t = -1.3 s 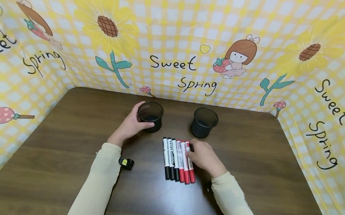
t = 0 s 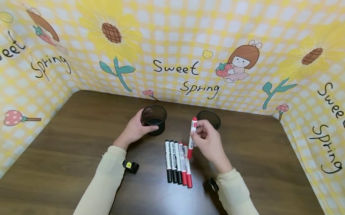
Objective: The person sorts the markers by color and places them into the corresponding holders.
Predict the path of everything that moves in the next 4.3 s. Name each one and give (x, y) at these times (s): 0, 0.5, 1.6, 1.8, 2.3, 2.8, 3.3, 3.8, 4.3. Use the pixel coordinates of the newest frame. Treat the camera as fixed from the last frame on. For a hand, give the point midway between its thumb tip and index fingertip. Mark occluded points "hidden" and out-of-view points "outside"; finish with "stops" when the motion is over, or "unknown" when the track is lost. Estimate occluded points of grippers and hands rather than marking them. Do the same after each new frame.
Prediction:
red-capped white marker: (192, 137) (187, 126) (162, 101) (158, 105) (149, 114) (147, 115) (146, 114) (150, 114) (158, 115)
right hand: (186, 130) (182, 119) (156, 98) (152, 101) (143, 108) (140, 110) (140, 109) (145, 103) (163, 116)

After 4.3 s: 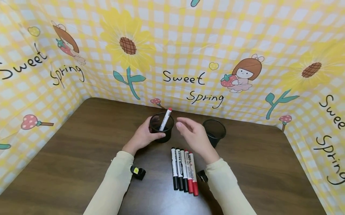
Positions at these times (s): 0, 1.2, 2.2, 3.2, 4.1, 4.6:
red-capped white marker: (194, 174) (195, 174) (199, 170) (204, 159) (191, 140) (187, 125)
right hand: (171, 121) (189, 168) (191, 165) (197, 162) (181, 140) (177, 125)

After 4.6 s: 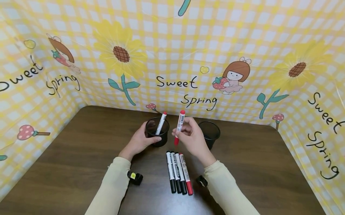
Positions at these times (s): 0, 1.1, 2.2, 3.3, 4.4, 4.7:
red-capped white marker: (180, 127) (169, 117) (165, 122) (166, 126) (162, 126) (162, 126)
right hand: (172, 127) (160, 116) (155, 118) (160, 115) (171, 128) (175, 138)

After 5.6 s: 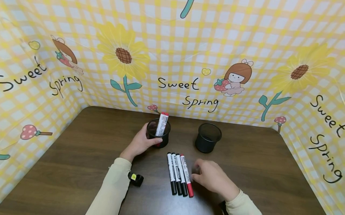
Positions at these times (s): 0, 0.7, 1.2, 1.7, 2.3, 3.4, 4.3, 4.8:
red-capped white marker: (187, 176) (187, 176) (187, 176) (186, 172) (194, 164) (191, 161) (190, 159) (185, 150)
right hand: (187, 172) (187, 177) (185, 175) (184, 172) (192, 167) (183, 159) (178, 151) (175, 141)

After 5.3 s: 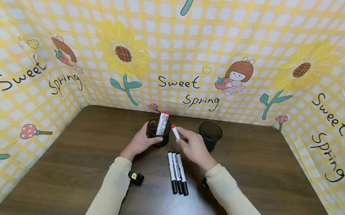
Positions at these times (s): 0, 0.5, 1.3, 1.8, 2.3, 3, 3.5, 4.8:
red-capped white marker: (180, 142) (176, 134) (172, 122) (170, 117) (168, 115) (165, 118) (165, 120) (169, 122)
right hand: (171, 133) (168, 125) (165, 114) (165, 109) (163, 108) (160, 112) (158, 113) (163, 113)

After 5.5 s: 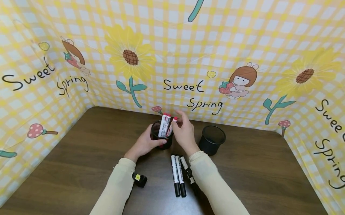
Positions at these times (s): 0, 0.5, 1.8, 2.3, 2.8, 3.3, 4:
left hand: (157, 131) (157, 131) (157, 131) (157, 131) (157, 131) (157, 131) (149, 144)
right hand: (168, 116) (168, 117) (213, 127) (212, 130) (208, 133) stops

